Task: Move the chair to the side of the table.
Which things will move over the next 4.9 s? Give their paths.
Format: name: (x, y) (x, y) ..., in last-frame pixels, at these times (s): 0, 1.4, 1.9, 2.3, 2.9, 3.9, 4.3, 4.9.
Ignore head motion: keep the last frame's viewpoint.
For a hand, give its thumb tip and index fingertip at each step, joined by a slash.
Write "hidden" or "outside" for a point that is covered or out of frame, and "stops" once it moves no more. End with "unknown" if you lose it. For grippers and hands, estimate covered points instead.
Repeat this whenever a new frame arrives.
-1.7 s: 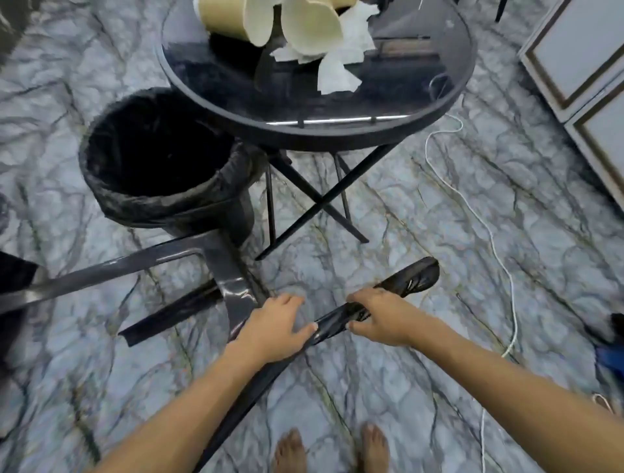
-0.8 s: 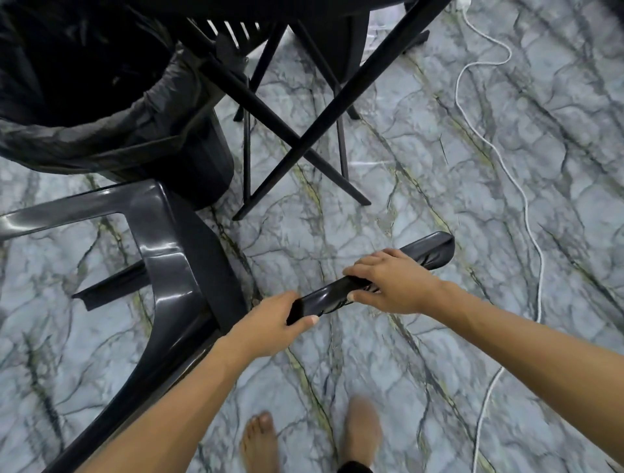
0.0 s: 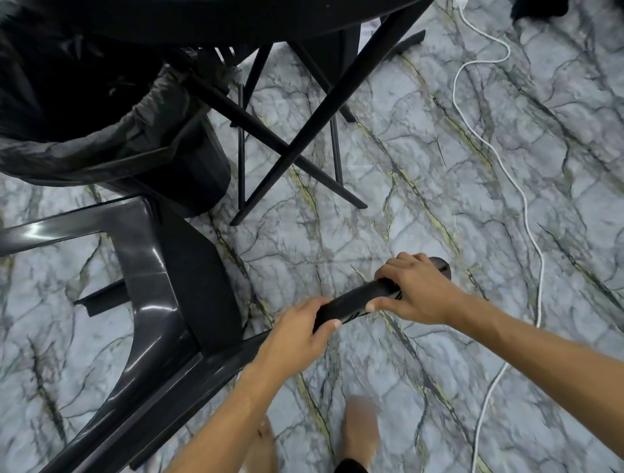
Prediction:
black plastic slatted chair: (200, 322) outside hidden hidden hidden hidden hidden hidden

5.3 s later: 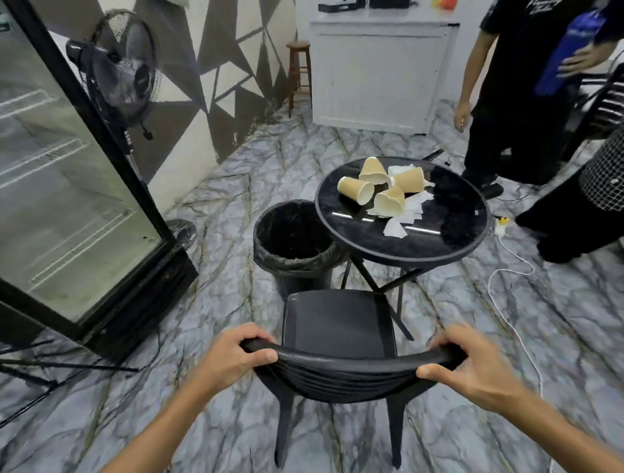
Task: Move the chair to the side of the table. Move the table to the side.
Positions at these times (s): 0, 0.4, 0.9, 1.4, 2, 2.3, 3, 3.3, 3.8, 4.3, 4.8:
black plastic slatted chair: (341, 351) (364, 351) (360, 357) (340, 355) (340, 355) (340, 355) (340, 355) (340, 355) (340, 355) hidden hidden
left hand: (278, 352)/(274, 346) (302, 340)/(302, 333) (299, 353)/(301, 342) (355, 324)/(346, 307) (466, 276)/(436, 258) (490, 259)/(456, 244) (492, 201)/(464, 195) (487, 188)/(463, 183) (514, 159)/(484, 155) (545, 122)/(502, 131) (523, 96)/(485, 109)
right hand: (419, 367)/(438, 356) (442, 387)/(465, 380) (441, 397)/(456, 386) (444, 331)/(454, 319) (500, 283)/(510, 268) (528, 266)/(534, 254) (522, 199)/(520, 196) (510, 186)/(508, 184) (536, 152)/(527, 152) (551, 129)/(543, 128) (527, 104)/(521, 103)

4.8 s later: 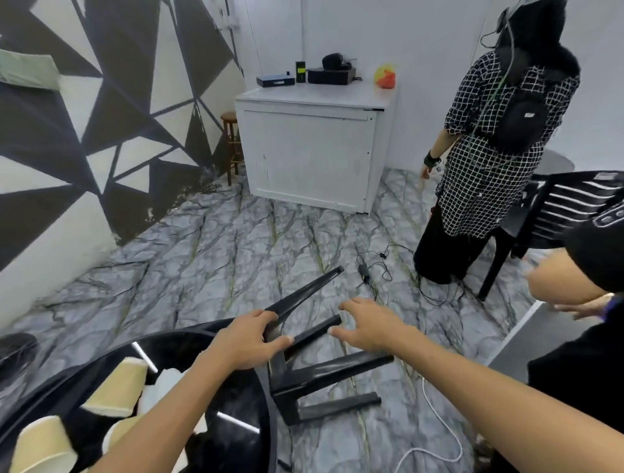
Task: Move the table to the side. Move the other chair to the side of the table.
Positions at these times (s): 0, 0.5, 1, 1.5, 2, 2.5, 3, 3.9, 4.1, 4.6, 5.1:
left hand: (296, 335)/(277, 315) (322, 276)/(297, 272) (335, 251)/(311, 248) (317, 219)/(293, 227) (309, 205)/(283, 219) (315, 186)/(291, 202) (295, 175)/(272, 189) (236, 180)/(218, 201) (233, 178)/(217, 204) (233, 214)/(225, 244) (237, 293)/(234, 309)
right hand: (329, 327)/(340, 305) (351, 271)/(354, 259) (359, 242)/(358, 235) (330, 210)/(327, 204) (315, 201)/(310, 197) (318, 186)/(311, 186) (297, 173)/(289, 171) (232, 179)/(219, 182) (224, 181)/(212, 186) (220, 219)/(207, 227) (227, 290)/(217, 302)

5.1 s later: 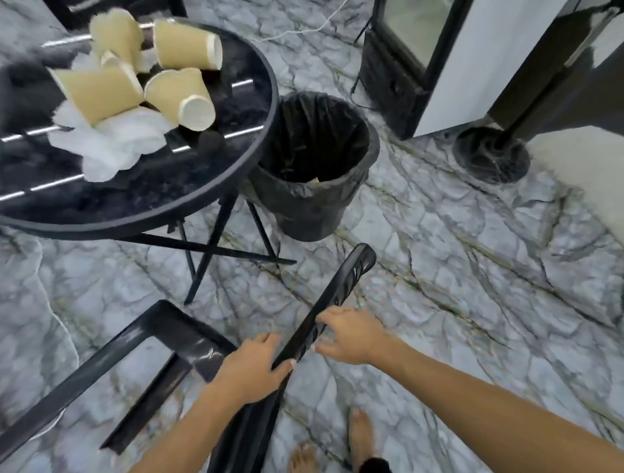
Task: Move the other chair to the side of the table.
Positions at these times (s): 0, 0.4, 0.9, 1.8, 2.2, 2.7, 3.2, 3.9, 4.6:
black plastic slatted chair with sticker: (219, 375) (231, 370) (234, 362) (231, 372) (210, 385) (138, 417) outside outside outside
left hand: (293, 356)/(281, 332) (298, 358)/(286, 345) (299, 342)/(291, 338) (318, 332)/(318, 322) (288, 356)/(284, 340) (242, 321)/(251, 309) outside outside unknown
right hand: (313, 342)/(317, 314) (301, 343)/(299, 324) (312, 328)/(319, 310) (331, 313)/(337, 294) (336, 287)/(349, 268) (251, 300)/(276, 276) (173, 403)/(223, 368) outside (164, 439)/(211, 382)

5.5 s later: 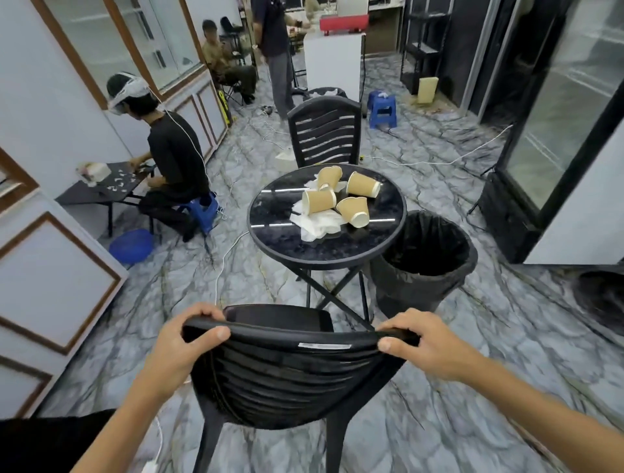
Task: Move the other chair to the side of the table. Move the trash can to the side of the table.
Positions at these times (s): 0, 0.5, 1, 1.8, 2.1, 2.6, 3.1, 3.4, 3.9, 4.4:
black plastic slatted chair with sticker: (283, 375) (270, 386) (319, 365) (321, 361) (320, 363) (316, 382) (316, 381) (310, 354) stops
left hand: (224, 332)/(223, 323) (139, 384)/(139, 378) (212, 327)/(212, 322) (214, 326)/(212, 323) (197, 339)/(213, 327) (184, 414)/(200, 392) (180, 427)/(195, 395) (241, 369)/(239, 347) (449, 319)/(420, 285) (560, 260)/(506, 236)
right hand: (379, 339)/(374, 338) (318, 353)/(331, 352) (370, 337)/(381, 331) (356, 327)/(369, 318) (349, 347)/(358, 334) (353, 429)/(368, 412) (348, 451)/(363, 424) (376, 395)/(384, 378) (501, 318)/(505, 298) (575, 265)/(577, 253)

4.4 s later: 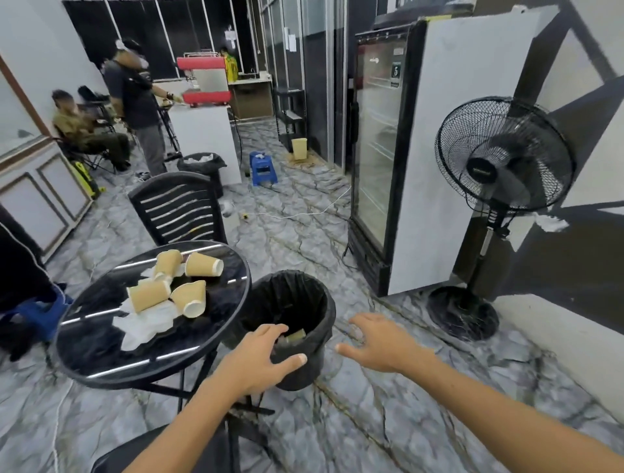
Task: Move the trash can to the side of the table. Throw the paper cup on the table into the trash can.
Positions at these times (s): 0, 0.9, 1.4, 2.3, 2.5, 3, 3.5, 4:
dented brown paper cup: (189, 298) (189, 298) (189, 298) (189, 298) (189, 298) (193, 290) (229, 260) (270, 258)
brown paper cup: (204, 265) (204, 265) (204, 265) (204, 265) (202, 263) (205, 263) (246, 242) (285, 250)
left hand: (307, 354)/(287, 323) (289, 251)/(271, 245) (280, 243)/(258, 249) (216, 277)/(194, 271) (214, 284)/(194, 276) (209, 290)/(196, 278) (242, 261)/(229, 251) (280, 260)/(269, 252)
right hand: (335, 345)/(350, 323) (306, 245)/(314, 238) (296, 238)/(296, 231) (217, 261)/(221, 253) (207, 265)/(213, 256) (208, 268)/(211, 255) (249, 247)/(252, 238) (287, 256)/(288, 245)

